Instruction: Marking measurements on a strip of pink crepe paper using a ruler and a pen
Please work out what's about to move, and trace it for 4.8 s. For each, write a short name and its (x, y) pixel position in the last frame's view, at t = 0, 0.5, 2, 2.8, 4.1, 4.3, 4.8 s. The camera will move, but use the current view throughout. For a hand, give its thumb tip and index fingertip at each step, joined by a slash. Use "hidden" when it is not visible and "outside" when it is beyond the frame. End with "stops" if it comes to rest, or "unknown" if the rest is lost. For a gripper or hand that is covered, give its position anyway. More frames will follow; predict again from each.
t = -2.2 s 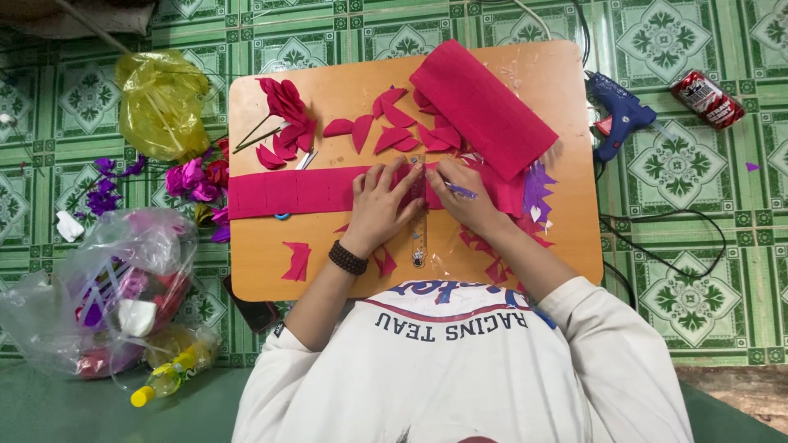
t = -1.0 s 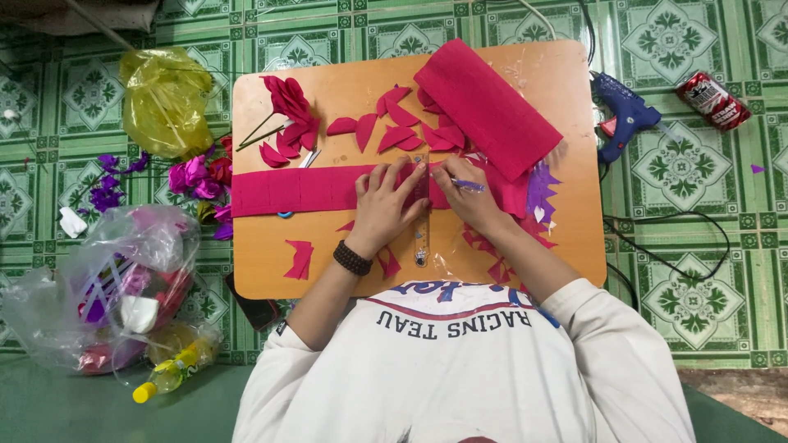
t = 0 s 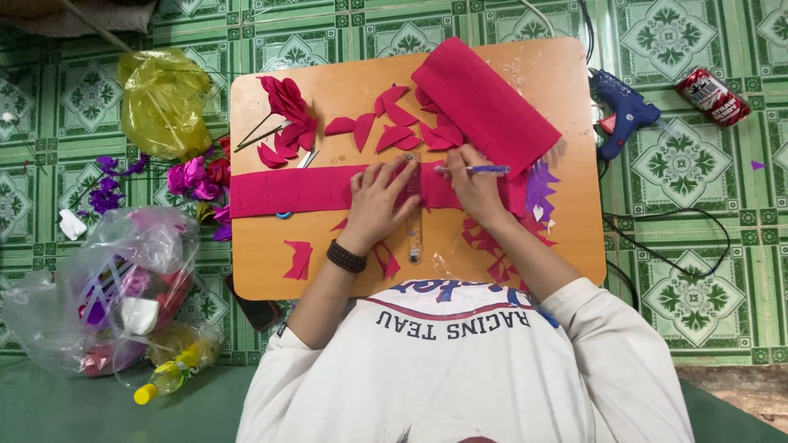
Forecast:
blue ballpoint pen: (474, 170) (467, 176) (465, 178) (461, 180) (436, 208) (412, 226) (467, 205)
clear plastic ruler: (414, 209) (419, 205) (418, 204) (420, 203) (405, 201) (405, 201) (444, 181)
left hand: (418, 198)/(416, 162) (424, 193)/(420, 160) (423, 193)/(422, 159) (424, 191)/(423, 159) (390, 183)/(398, 164) (391, 192)/(390, 167) (381, 196)/(378, 161)
right hand: (449, 153)/(448, 172) (436, 160)/(438, 168) (432, 165)/(441, 175) (433, 162)/(438, 168) (422, 208)/(424, 198) (399, 235)/(411, 212) (443, 204)/(449, 191)

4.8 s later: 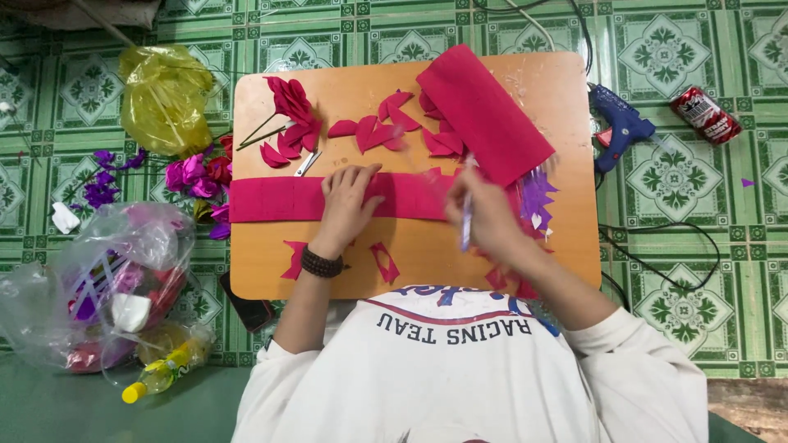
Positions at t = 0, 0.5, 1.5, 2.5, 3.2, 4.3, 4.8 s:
blue ballpoint pen: (468, 212) (485, 212) (465, 243) (476, 232) (479, 230) (463, 182) (467, 191)
clear plastic ruler: (446, 187) (449, 166) (413, 213) (424, 211) stops
long pink crepe paper strip: (374, 196) (375, 221) (367, 203) (366, 198) stops
left hand: (382, 200)/(380, 165) (391, 194)/(397, 176) (382, 236)/(374, 217) (400, 247)/(400, 213) (399, 246)/(401, 214) (423, 252)/(421, 210) (422, 249)/(419, 208)
right hand: (444, 210)/(451, 197) (465, 201)/(472, 191) (455, 229)/(453, 227) (466, 225)/(463, 220) (468, 222)/(466, 220) (437, 184)/(432, 181) (436, 199)/(439, 195)

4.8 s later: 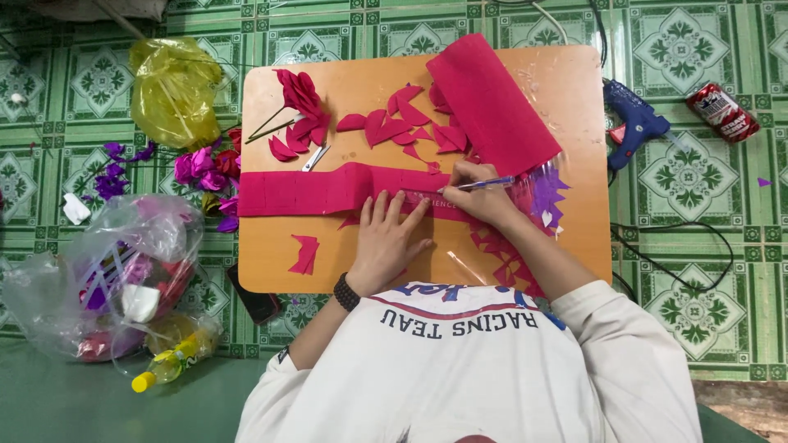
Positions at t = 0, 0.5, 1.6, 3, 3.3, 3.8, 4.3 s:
blue ballpoint pen: (477, 185) (477, 184) (477, 185) (479, 199) (480, 198) (474, 202) (473, 201)
left hand: (430, 242)/(427, 201) (430, 243)/(428, 203) (432, 243)/(429, 202) (416, 247)/(408, 216) (413, 247)/(407, 217) (423, 254)/(419, 216) (424, 252)/(420, 219)
right hand: (445, 192)/(448, 188) (446, 191)/(449, 188) (444, 192)/(449, 188) (445, 202)/(447, 198) (446, 200)/(448, 199) (440, 205)/(445, 204) (438, 206)/(445, 204)

